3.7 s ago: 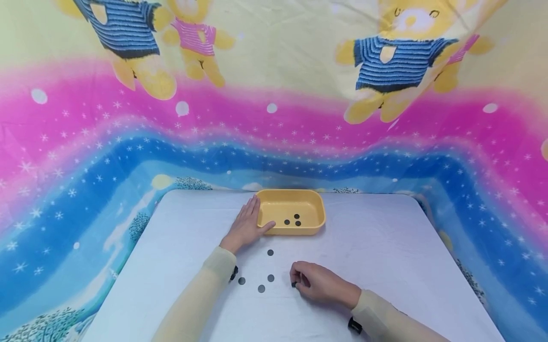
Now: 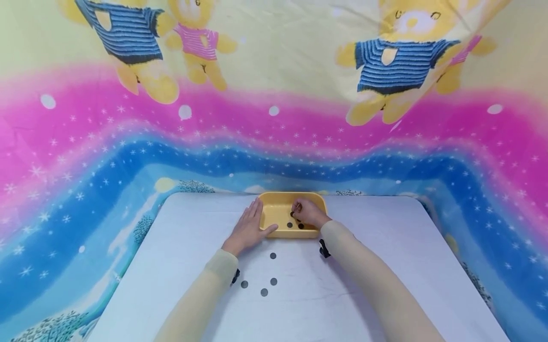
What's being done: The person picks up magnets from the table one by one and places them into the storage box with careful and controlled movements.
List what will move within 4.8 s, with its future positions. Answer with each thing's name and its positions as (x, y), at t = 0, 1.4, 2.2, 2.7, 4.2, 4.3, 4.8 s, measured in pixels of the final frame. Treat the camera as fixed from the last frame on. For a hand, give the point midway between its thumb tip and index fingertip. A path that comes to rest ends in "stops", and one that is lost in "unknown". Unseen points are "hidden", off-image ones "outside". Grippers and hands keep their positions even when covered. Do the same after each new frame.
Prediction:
left hand: (271, 213) (270, 213) (271, 213) (271, 213) (250, 280) (249, 282) (247, 285)
right hand: (296, 215) (302, 206) (315, 209) stops

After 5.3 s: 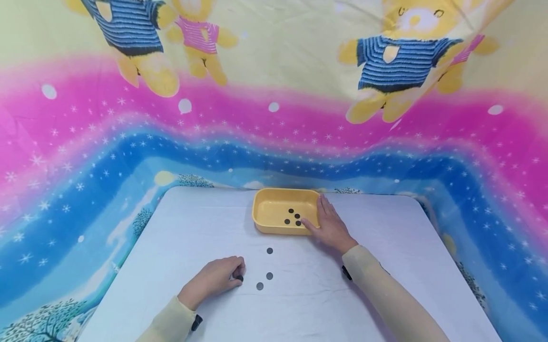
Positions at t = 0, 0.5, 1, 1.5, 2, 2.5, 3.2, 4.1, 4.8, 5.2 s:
small dark round magnet: (240, 278) (248, 277) (261, 254) (269, 232) (274, 218) (279, 215) (278, 219) stops
left hand: (244, 282) (250, 279) (263, 255) (271, 233) (276, 219) (281, 216) (282, 221) (281, 222) (279, 213) (273, 218)

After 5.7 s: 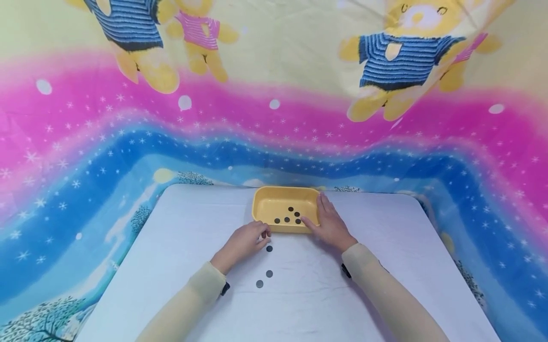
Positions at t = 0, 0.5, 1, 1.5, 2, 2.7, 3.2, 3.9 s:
small dark round magnet: (269, 249) (269, 249) (269, 249) (269, 251) (269, 247) (270, 226) (275, 212) (276, 212)
left hand: (273, 240) (273, 250) (273, 251) (272, 252) (271, 249) (273, 227) (278, 213) (278, 211)

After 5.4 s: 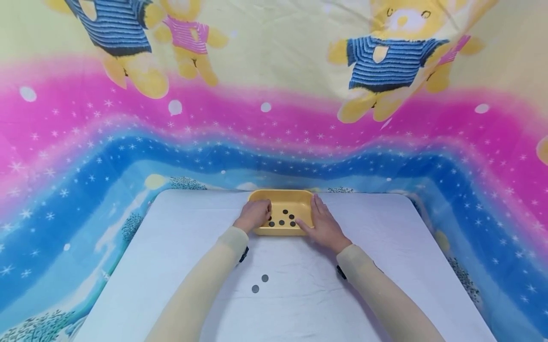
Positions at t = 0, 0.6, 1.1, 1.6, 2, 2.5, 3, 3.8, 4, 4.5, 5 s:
small dark round magnet: (255, 289) (255, 289) (255, 289) (255, 289) (255, 289) (255, 289) (255, 288) (255, 289) (257, 279) (261, 246) (270, 221)
left hand: (272, 213) (271, 209) (260, 227) (256, 257) (258, 275) (260, 285) (258, 289) (258, 289) (260, 280) (264, 246) (272, 223)

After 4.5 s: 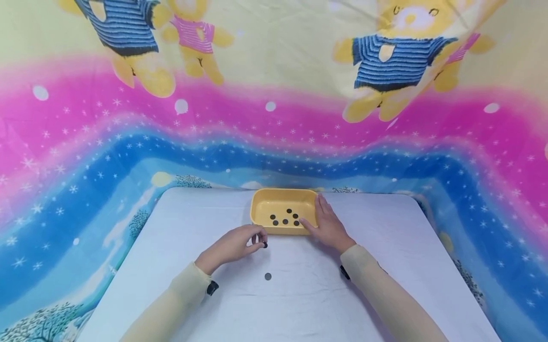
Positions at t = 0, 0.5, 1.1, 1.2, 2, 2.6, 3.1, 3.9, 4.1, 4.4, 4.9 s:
small dark round magnet: (265, 245) (273, 220) (274, 211) stops
left hand: (268, 245) (276, 222) (277, 212) (277, 212) (282, 210) (281, 211) (281, 211) (282, 211) (277, 215) (273, 221) (271, 239)

